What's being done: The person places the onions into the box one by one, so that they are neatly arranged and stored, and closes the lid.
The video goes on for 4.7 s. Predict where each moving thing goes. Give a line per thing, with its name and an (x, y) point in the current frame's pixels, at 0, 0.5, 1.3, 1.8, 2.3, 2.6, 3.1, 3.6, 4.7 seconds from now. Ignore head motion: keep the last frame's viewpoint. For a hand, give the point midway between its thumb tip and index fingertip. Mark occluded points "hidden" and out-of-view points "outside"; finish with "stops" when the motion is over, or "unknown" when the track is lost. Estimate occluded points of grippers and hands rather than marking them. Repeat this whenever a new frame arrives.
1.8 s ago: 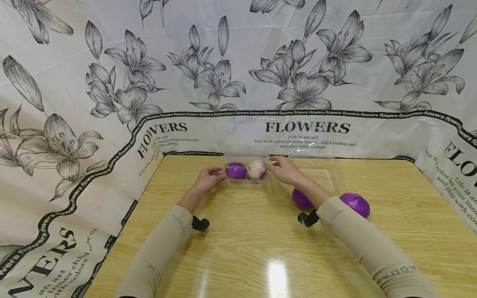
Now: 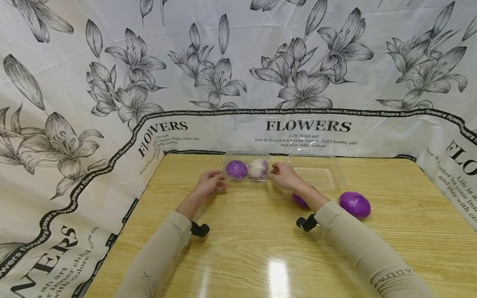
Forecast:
left hand: (230, 172) (231, 172) (231, 172) (231, 172) (231, 172) (230, 172) (229, 171) (230, 170) (271, 171)
right hand: (277, 169) (277, 171) (277, 172) (276, 173) (276, 173) (276, 173) (276, 173) (282, 174) (323, 178)

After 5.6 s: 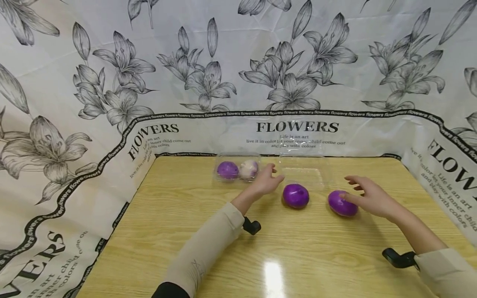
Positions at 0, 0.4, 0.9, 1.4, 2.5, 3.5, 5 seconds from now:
smooth purple onion: (343, 203) (343, 203) (342, 202) (342, 202) (337, 185) (323, 173) (302, 169)
right hand: (348, 185) (350, 194) (347, 198) (347, 199) (342, 183) (327, 171) (307, 165)

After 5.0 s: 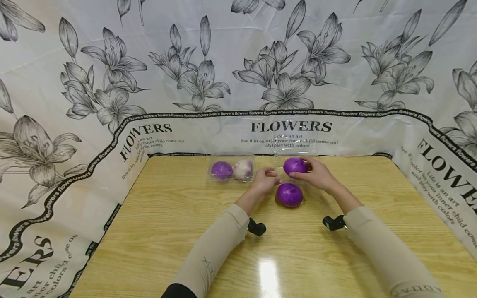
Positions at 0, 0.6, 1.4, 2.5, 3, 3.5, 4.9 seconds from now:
right hand: (301, 165) (295, 165) (294, 167) (296, 168) (300, 166) (306, 168) (306, 189)

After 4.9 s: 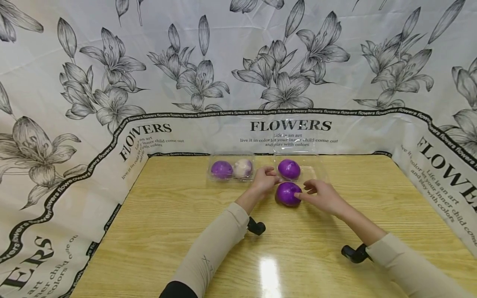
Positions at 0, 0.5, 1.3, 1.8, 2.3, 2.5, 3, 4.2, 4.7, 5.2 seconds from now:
dimpled purple onion: (288, 194) (289, 194) (288, 195) (294, 194) (303, 183) (307, 179) (314, 174) (315, 165) (312, 167) (311, 169)
right hand: (305, 189) (301, 190) (297, 190) (303, 188) (311, 178) (315, 175) (321, 170) (321, 162) (318, 164) (317, 164)

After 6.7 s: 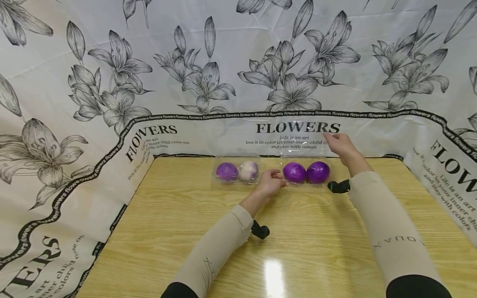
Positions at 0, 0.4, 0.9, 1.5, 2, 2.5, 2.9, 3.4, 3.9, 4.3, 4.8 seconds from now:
right hand: (336, 133) (338, 132) (341, 132) (343, 136) (341, 141) (338, 152) (335, 157) (336, 163) (333, 170) (340, 173) (340, 176)

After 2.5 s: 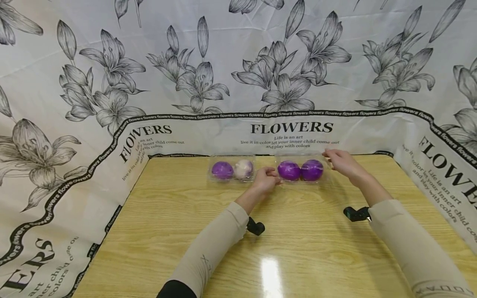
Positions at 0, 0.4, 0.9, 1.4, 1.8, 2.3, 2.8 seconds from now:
right hand: (331, 150) (328, 155) (329, 161) (327, 167) (333, 171) (333, 174) (332, 175)

